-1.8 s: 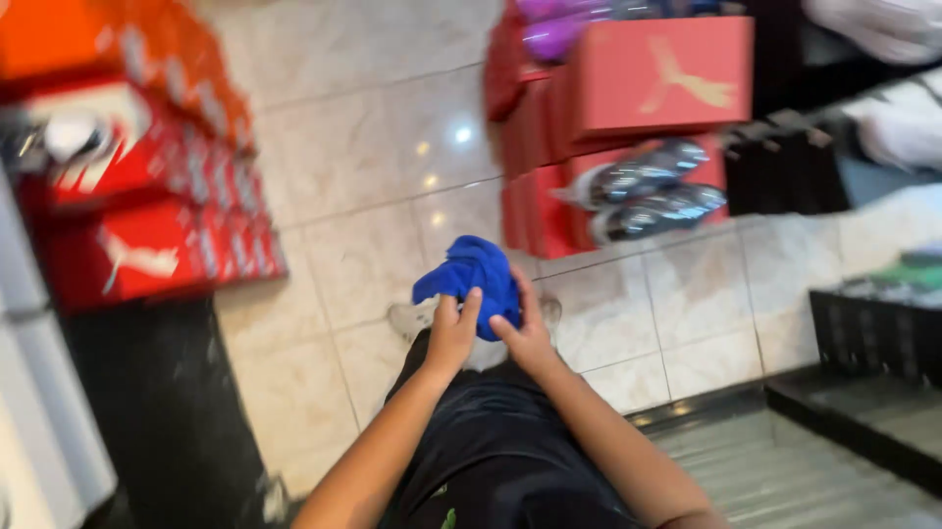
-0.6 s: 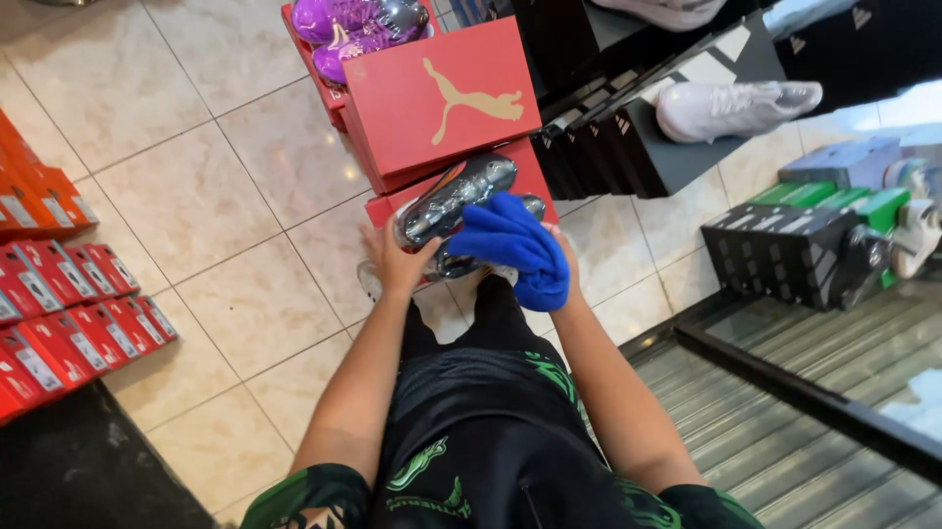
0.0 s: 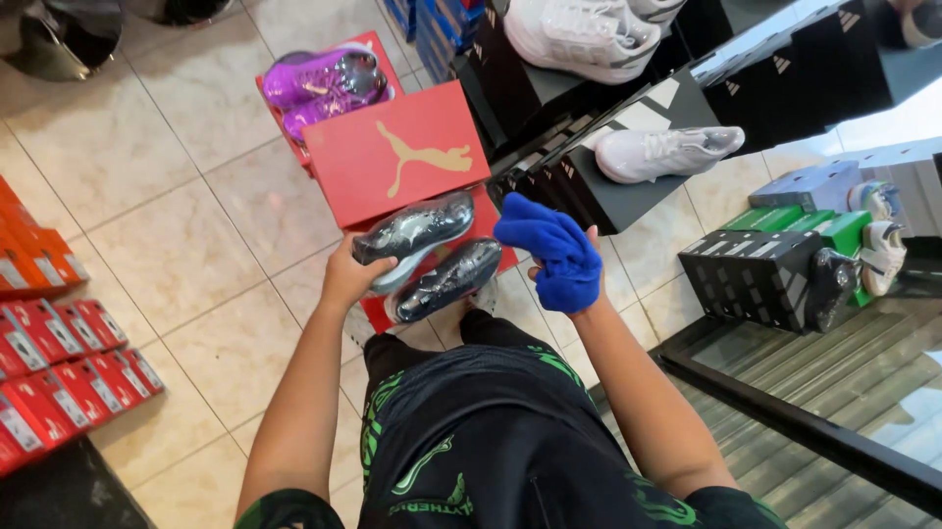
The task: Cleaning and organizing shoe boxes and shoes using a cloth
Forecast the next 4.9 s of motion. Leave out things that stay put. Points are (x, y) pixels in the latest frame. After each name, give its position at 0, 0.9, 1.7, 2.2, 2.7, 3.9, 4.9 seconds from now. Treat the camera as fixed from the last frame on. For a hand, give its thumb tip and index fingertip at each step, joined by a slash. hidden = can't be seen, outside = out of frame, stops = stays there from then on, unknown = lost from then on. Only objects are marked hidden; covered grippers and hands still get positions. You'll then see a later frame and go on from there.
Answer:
blue cloth: (552, 250) (510, 195) (576, 134) (536, 236) (516, 126) (434, 182) (463, 236)
plastic-wrapped black sneaker: (415, 232) (441, 240) (485, 173) (522, 174) (493, 225) (399, 294) (393, 306)
left hand: (398, 265)/(374, 240) (453, 253)/(432, 232) (425, 243)/(421, 205) (412, 282)/(346, 197) (342, 258)/(324, 195) (381, 286)/(340, 226) (341, 257)/(319, 201)
right hand: (594, 229)/(551, 221) (479, 251)/(473, 217) (572, 169)/(579, 108) (594, 147)/(528, 116) (482, 256)/(485, 215) (438, 221)/(426, 195) (443, 259)/(414, 229)

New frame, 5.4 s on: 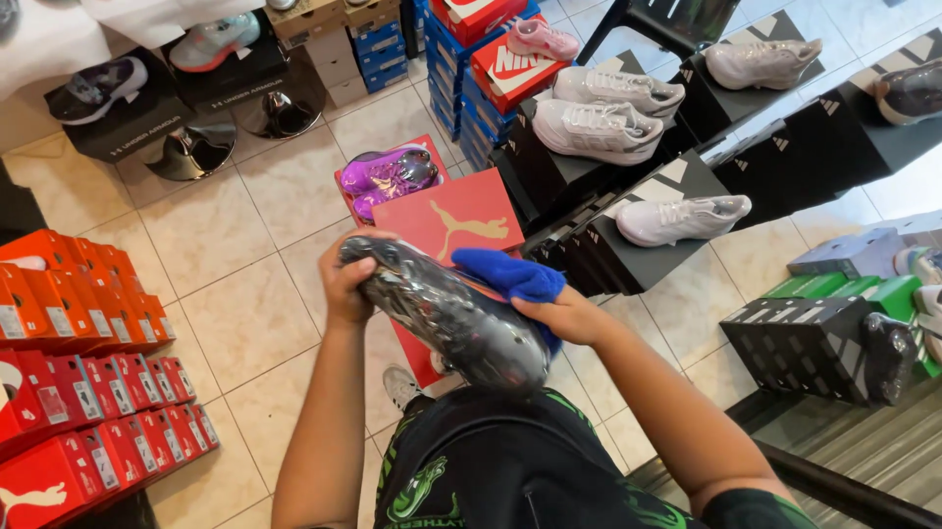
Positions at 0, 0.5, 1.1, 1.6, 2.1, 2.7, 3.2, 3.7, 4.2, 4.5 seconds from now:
blue cloth: (515, 279) (517, 248) (495, 184) (491, 210) (480, 280) (465, 180) (527, 301) (431, 372) outside outside
plastic-wrapped black sneaker: (446, 313) (442, 246) (400, 225) (414, 247) (403, 278) (491, 228) (443, 287) outside outside outside
left hand: (374, 269)/(386, 235) (392, 249)/(412, 217) (394, 258)/(340, 224) (427, 258)/(376, 230) (430, 280)/(396, 248) (390, 265)/(393, 248) (353, 307)/(337, 285) outside/(224, 509) outside outside
right hand: (520, 303)/(504, 288) (488, 272)/(489, 250) (458, 226)/(455, 203) (471, 237)/(469, 210) (447, 278)/(448, 258) (504, 225)/(478, 193) (570, 195)/(528, 202) (431, 370)/(400, 361) outside outside

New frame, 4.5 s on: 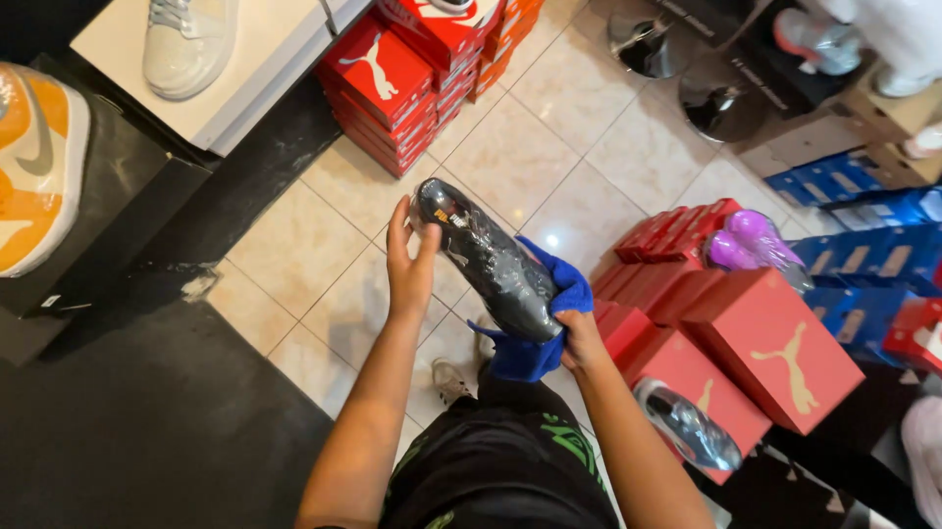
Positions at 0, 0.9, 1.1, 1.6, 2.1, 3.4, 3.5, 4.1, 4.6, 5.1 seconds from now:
blue cloth: (548, 323) (442, 122) (435, 114) (442, 114) (563, 248) outside (757, 524) (835, 478) (934, 487) outside
plastic-wrapped black sneaker: (489, 260) (380, 96) (384, 89) (397, 84) (399, 68) stops
plastic-wrapped black sneaker: (687, 426) (687, 426) (687, 426) (687, 426) (687, 426) (703, 436) (711, 434) (754, 430) (869, 450) (935, 475)
left hand: (437, 224)/(407, 195) (353, 60)/(335, 56) (344, 51)/(340, 45) (348, 64)/(343, 56) (519, 301)/(529, 274) (659, 426)/(693, 401) (674, 433)/(701, 404) (768, 443)/(766, 417) (871, 487)/(885, 438) (920, 461)/(906, 428)
right hand: (538, 299)/(535, 257) (434, 142)/(438, 130) (428, 139)/(432, 128) (438, 137)/(440, 129) (570, 240)/(577, 225) outside (763, 526)/(768, 526) (786, 491)/(819, 482) (880, 515)/(917, 500) outside

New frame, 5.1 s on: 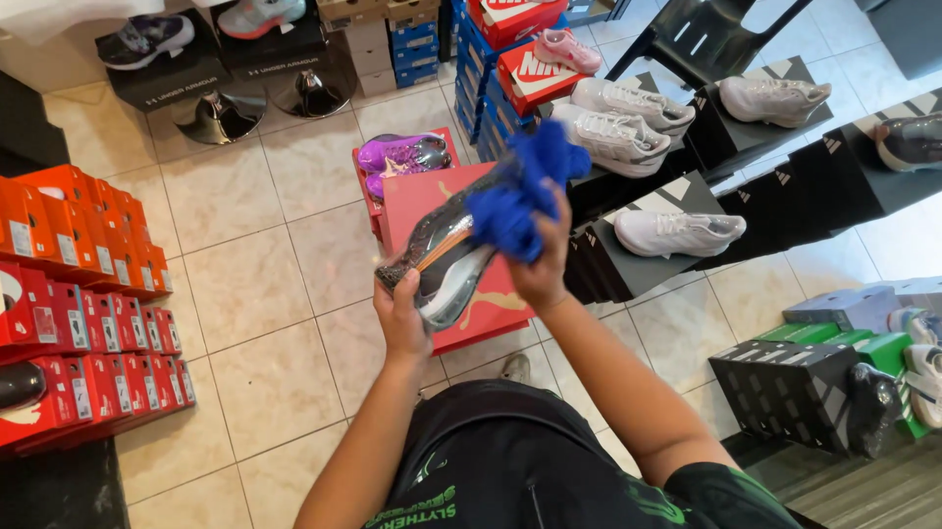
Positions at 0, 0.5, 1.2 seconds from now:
blue cloth: (525, 194) (557, 142) (503, 166)
plastic-wrapped black sneaker: (449, 250) (471, 238) (541, 206)
left hand: (414, 266)/(401, 251) (389, 257)/(400, 231) (433, 243)/(456, 222)
right hand: (500, 248)/(520, 227) (602, 149)/(562, 141) (578, 236)/(543, 211)

